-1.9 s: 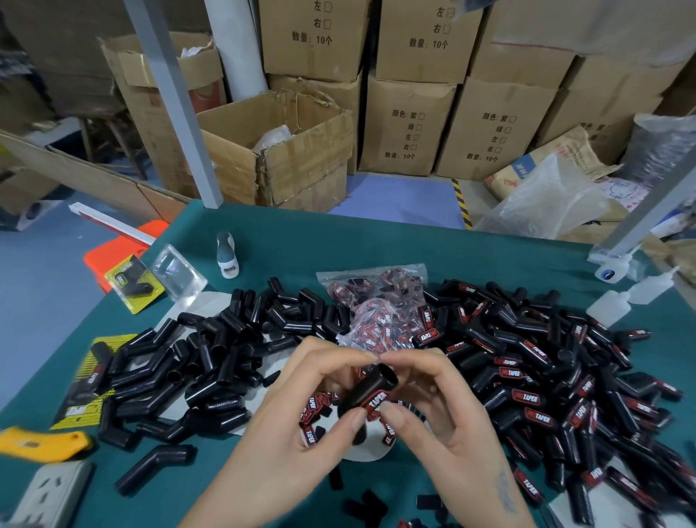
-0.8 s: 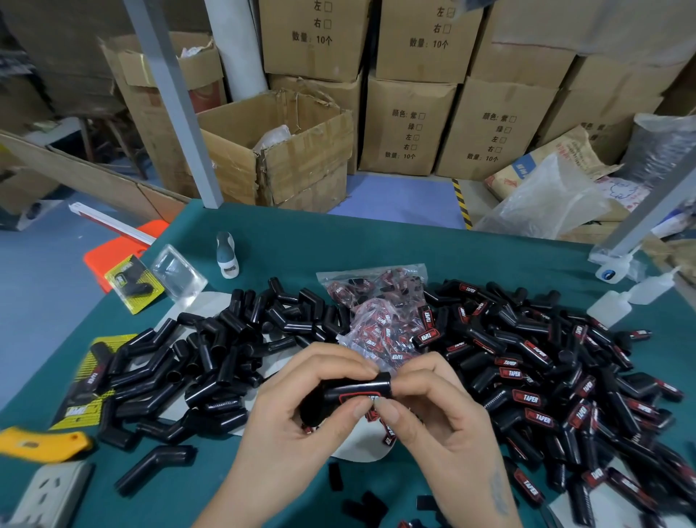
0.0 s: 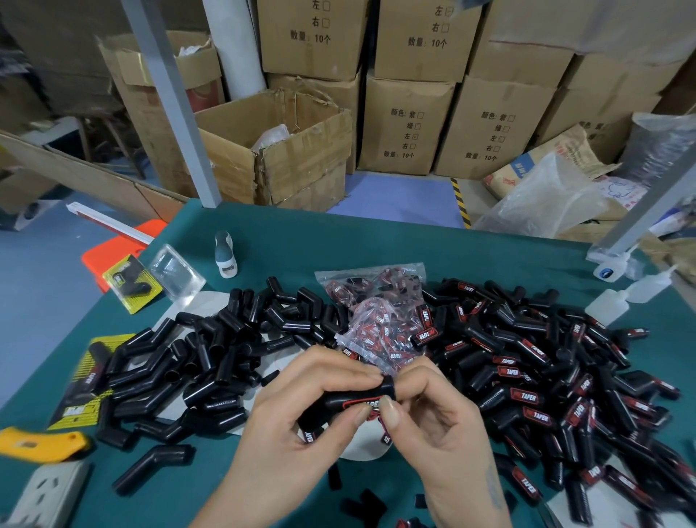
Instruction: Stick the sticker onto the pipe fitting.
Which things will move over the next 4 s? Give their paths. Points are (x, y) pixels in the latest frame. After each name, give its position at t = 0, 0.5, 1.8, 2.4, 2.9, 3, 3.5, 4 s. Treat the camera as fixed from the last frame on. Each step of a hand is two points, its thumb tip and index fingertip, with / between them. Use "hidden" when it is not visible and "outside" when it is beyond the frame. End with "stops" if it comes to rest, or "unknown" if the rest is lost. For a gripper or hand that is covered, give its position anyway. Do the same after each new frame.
red and black logo sticker: (362, 403) (359, 396) (366, 401) (365, 405) (364, 406) (364, 406) (364, 406) (374, 394)
left hand: (363, 398)/(374, 375) (363, 386)/(370, 368) (347, 388)/(372, 371) (344, 404)/(374, 352) (338, 406)/(370, 351) stops
right hand: (379, 404)/(383, 412) (368, 407)/(373, 408) (378, 403)/(382, 415) (376, 404)/(379, 417) (377, 405)/(379, 412) (377, 404)/(379, 413) (379, 405)/(380, 414) (389, 392)/(376, 392)

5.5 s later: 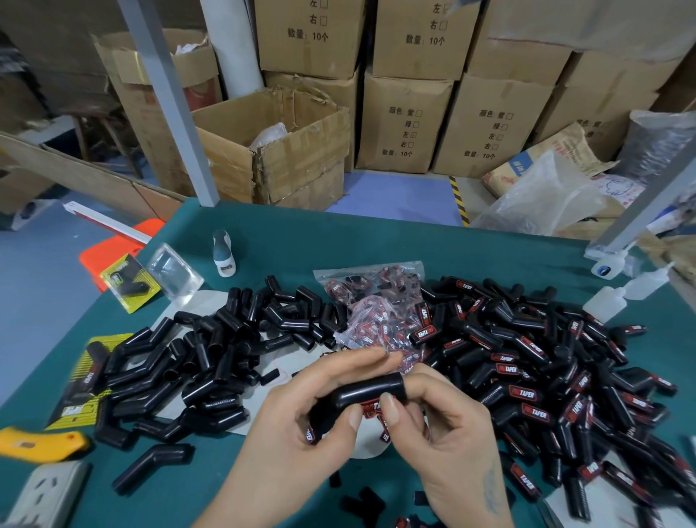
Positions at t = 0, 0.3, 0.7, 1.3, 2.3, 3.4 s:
black angled pipe fitting: (355, 397) (362, 385) (366, 384) (391, 399) (389, 405) (395, 399)
red and black logo sticker: (370, 406) (374, 395) (344, 367) (359, 404) (356, 412) (359, 405)
left hand: (354, 412)/(385, 359) (357, 397)/(382, 351) (352, 384)/(350, 351) (371, 399)/(379, 393) (362, 406)/(374, 412) (373, 399)/(387, 402)
right hand: (379, 406)/(373, 413) (394, 382)/(385, 404) (368, 405)/(392, 348) (387, 415)/(395, 387) (386, 415)/(395, 393) (395, 412)/(401, 389)

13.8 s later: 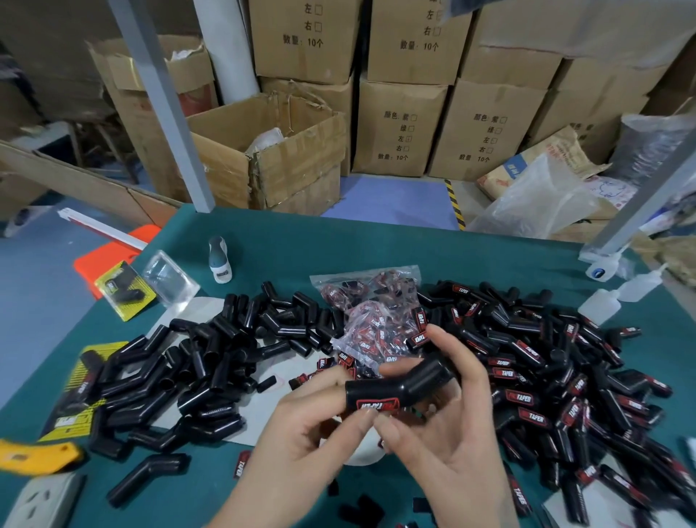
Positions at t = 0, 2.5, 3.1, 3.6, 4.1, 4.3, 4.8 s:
black angled pipe fitting: (400, 390) (403, 399) (394, 404) (397, 408) (396, 408) (391, 408) (385, 407)
red and black logo sticker: (377, 405) (378, 416) (372, 418) (374, 422) (375, 421) (369, 421) (366, 422)
left hand: (379, 412)/(390, 416) (367, 406)/(386, 415) (358, 404)/(377, 414) (363, 403)/(376, 419) (363, 403)/(377, 417) (365, 398)/(374, 419) (359, 388)/(362, 423)
right hand: (376, 428)/(426, 335) (407, 361)/(442, 288) (382, 427)/(402, 366) (382, 426)/(407, 357) (381, 423)/(407, 360) (381, 421)/(403, 358) (376, 413)/(404, 350)

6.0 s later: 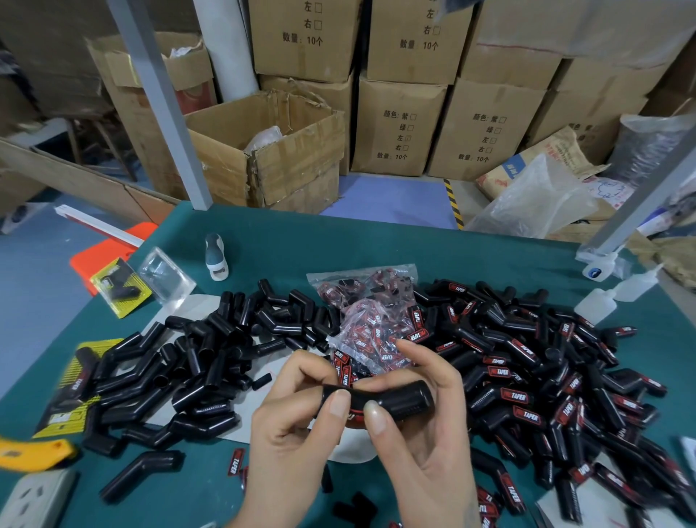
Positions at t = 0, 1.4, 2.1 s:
black angled pipe fitting: (377, 403) (373, 385) (367, 383)
red and black logo sticker: (356, 417) (347, 391) (353, 393)
left hand: (344, 384)/(340, 427) (362, 376)/(363, 397) (338, 372)/(342, 409)
right hand: (370, 410)/(399, 347) (364, 393)/(394, 333) (374, 380)/(383, 329)

